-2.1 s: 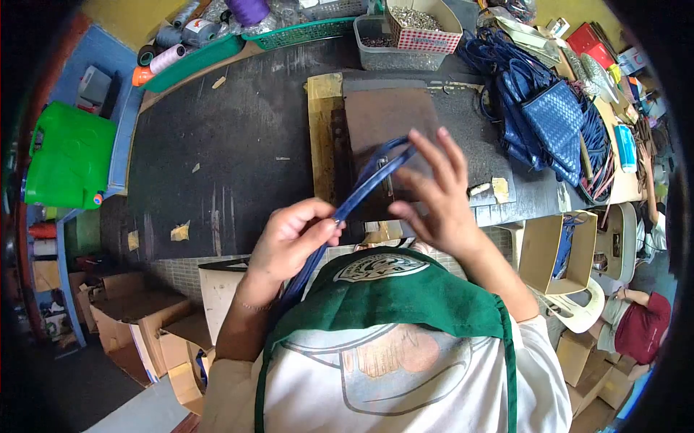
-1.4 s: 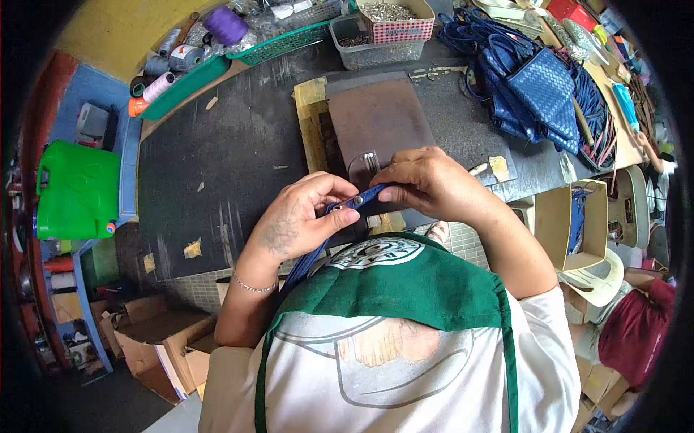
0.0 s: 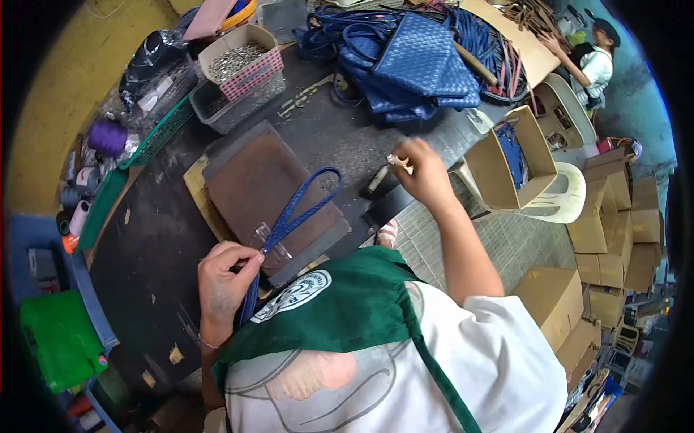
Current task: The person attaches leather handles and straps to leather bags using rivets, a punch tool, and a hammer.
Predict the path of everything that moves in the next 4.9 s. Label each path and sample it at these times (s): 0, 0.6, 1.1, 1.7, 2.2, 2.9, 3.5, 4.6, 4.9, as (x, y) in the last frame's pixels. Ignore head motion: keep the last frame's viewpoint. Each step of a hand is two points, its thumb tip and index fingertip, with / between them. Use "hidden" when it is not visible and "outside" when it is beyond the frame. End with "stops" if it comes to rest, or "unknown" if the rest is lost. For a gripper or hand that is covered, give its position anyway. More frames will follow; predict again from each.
blue woven leather pouch with wrist strap: (249, 298) (243, 310) (245, 340) (361, 257) (338, 233) (278, 359) (216, 284) (192, 279) (187, 279)
metal punch tool: (378, 179) (313, 242) (353, 240) (398, 237) (358, 193) (353, 220) (294, 237) (288, 248) (284, 256)
left hand: (258, 258)/(254, 254) (260, 260)/(253, 257) (258, 291)/(245, 282) (356, 271)/(348, 258) (344, 250)/(330, 233) (262, 425)/(251, 416) (181, 312)/(169, 293) (257, 264)/(252, 258) (256, 265)/(250, 259)
right hand: (388, 164)/(391, 158) (312, 238)/(286, 223) (291, 262)/(259, 261) (394, 236)/(368, 237) (353, 203)/(338, 205) (347, 221)/(325, 226) (298, 234)/(274, 231) (288, 242)/(272, 234) (290, 249)/(268, 246)

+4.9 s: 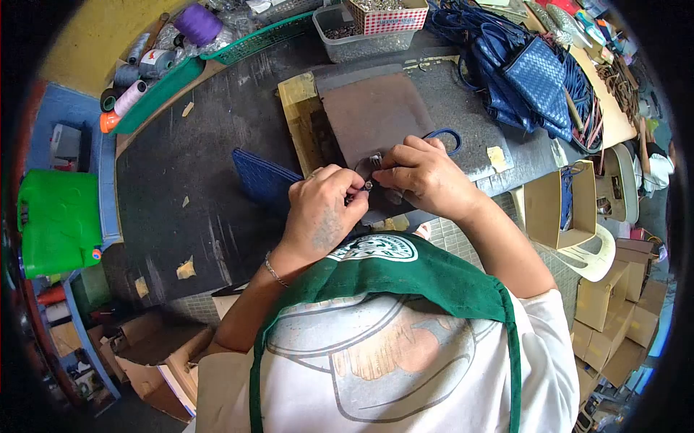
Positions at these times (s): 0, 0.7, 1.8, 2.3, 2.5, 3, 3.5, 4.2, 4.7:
blue woven leather pouch with wrist strap: (267, 182) (272, 182) (271, 185) (278, 182) (281, 181) (280, 180) (320, 168) (294, 183) (279, 194)
metal punch tool: (393, 195) (389, 143) (367, 170) (363, 172) (355, 177) (363, 178) (352, 181) (359, 179) (372, 174)
wooden-handled claw hammer: (573, 108) (573, 108) (573, 108) (573, 108) (573, 108) (573, 108) (573, 108) (573, 90) (556, 165)
left hand: (359, 193)/(356, 184) (364, 191)/(362, 186) (367, 187)/(358, 180) (376, 193)/(368, 184) (375, 192)/(367, 182) (377, 189)/(368, 183) (374, 190)/(369, 183) (377, 193)/(368, 185) (377, 195)/(369, 190)
right hand: (400, 190)/(383, 178) (395, 157)/(388, 152) (366, 187)/(377, 164) (421, 188)/(407, 165) (423, 183)/(398, 164) (420, 187)/(398, 170) (591, 126)/(597, 128) (569, 101)/(573, 101) (535, 223)/(541, 183)

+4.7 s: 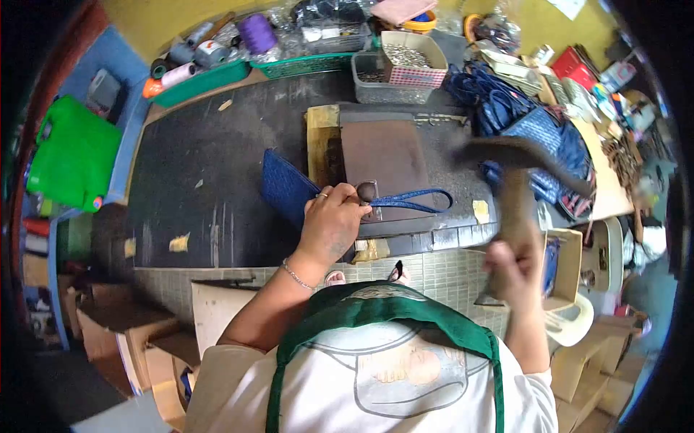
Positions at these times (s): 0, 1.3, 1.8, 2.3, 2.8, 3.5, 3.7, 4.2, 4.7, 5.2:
blue woven leather pouch with wrist strap: (288, 189) (280, 192) (281, 190) (282, 191) (277, 192) (306, 212) (317, 228) (316, 235) (315, 247) (295, 263)
metal punch tool: (365, 193) (372, 195) (371, 197) (369, 194) (387, 186) (397, 213) (392, 210) (393, 202) (395, 192) (397, 179)
wooden-handled claw hammer: (516, 200) (483, 166) (450, 158) (460, 177) stops
left hand: (366, 211)/(361, 206) (364, 212)/(357, 212) (367, 214)/(356, 212) (363, 208)/(358, 199) (357, 219)/(342, 208) (356, 222)/(341, 216) (352, 233)/(337, 223) (347, 240)/(347, 227) (342, 231)/(338, 220) (317, 182)/(322, 191)
right hand: (493, 247)/(504, 218) (466, 212)/(488, 183) (459, 181)/(465, 160) (363, 208)/(359, 182) (390, 185)/(389, 164) (382, 226)/(383, 203) (377, 237)/(377, 216) (362, 234)/(362, 228) (357, 224)/(356, 225) (359, 187)/(358, 167)

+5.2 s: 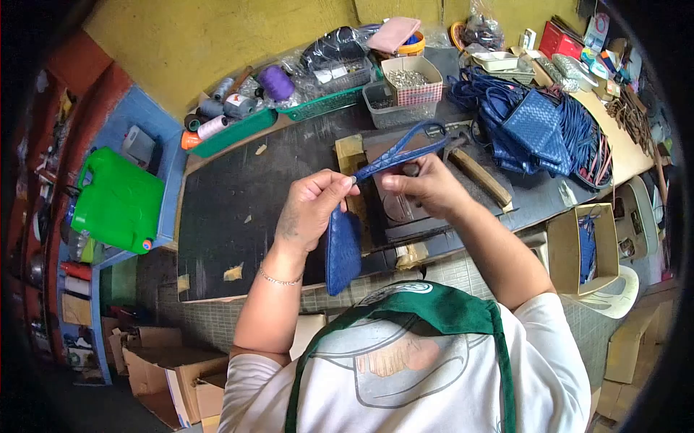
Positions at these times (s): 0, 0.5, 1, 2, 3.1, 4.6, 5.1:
blue woven leather pouch with wrist strap: (342, 249) (341, 254) (373, 247) (266, 233) (542, 215) (381, 204) (355, 224)
metal punch tool: (410, 171) (381, 206) (388, 179) (371, 192) (574, 204) (445, 157) (411, 208)
left hand: (351, 182)/(356, 190) (344, 196)/(352, 195) (350, 200)/(363, 210) (335, 215)/(327, 219) (559, 198)/(551, 187) (366, 181)/(369, 169) (337, 211)/(344, 203)
right hand: (382, 181)/(380, 168) (363, 179)/(368, 180) (363, 183)/(368, 162) (343, 196)/(350, 180) (561, 201)/(558, 188) (431, 129)/(431, 136) (399, 181)/(401, 181)

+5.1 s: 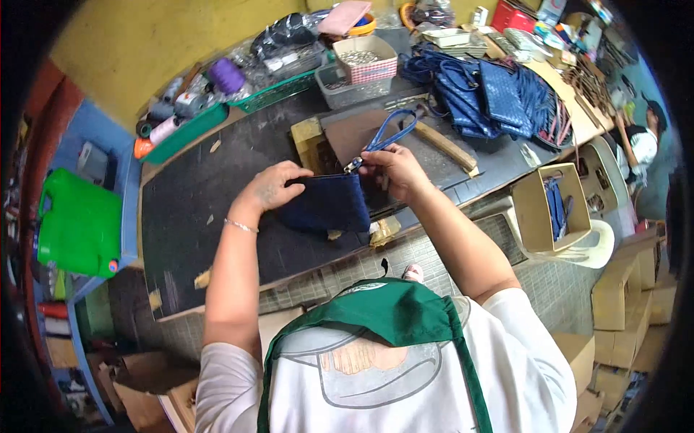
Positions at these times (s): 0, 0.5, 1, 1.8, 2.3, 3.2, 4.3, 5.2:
blue woven leather pouch with wrist strap: (323, 204) (334, 205) (326, 205) (315, 205) (313, 168) (322, 165) (298, 182) (315, 214)
metal punch tool: (381, 179) (390, 172) (378, 164) (367, 168) (378, 174) hidden hidden hidden
left hand: (303, 193)/(308, 185) (359, 158)/(365, 165) (348, 151)/(356, 163) (339, 156)/(343, 160) (353, 164)/(348, 159) (362, 177)/(357, 173) (363, 196)/(341, 171) (355, 189)/(356, 177)
right hand: (365, 152)/(366, 153) (375, 146)/(375, 147) (365, 145)/(363, 143) (355, 140)/(356, 135) (366, 141)/(375, 138) (367, 153)/(376, 150) (376, 170)/(372, 163) (373, 176)/(373, 170)

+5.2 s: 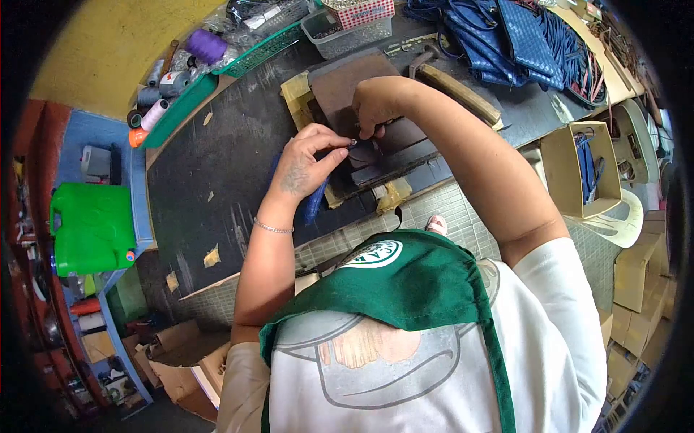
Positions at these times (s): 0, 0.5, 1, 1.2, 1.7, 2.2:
blue woven leather pouch with wrist strap: (304, 189) (296, 189) (284, 188) stops
metal punch tool: hidden hidden (361, 98) (352, 112) (357, 113) (341, 127)
right hand: (370, 136)/(371, 129) (373, 126)/(371, 117) (356, 107)/(345, 85) (352, 118)/(337, 96) (360, 118)/(349, 92) (349, 131)/(329, 114)

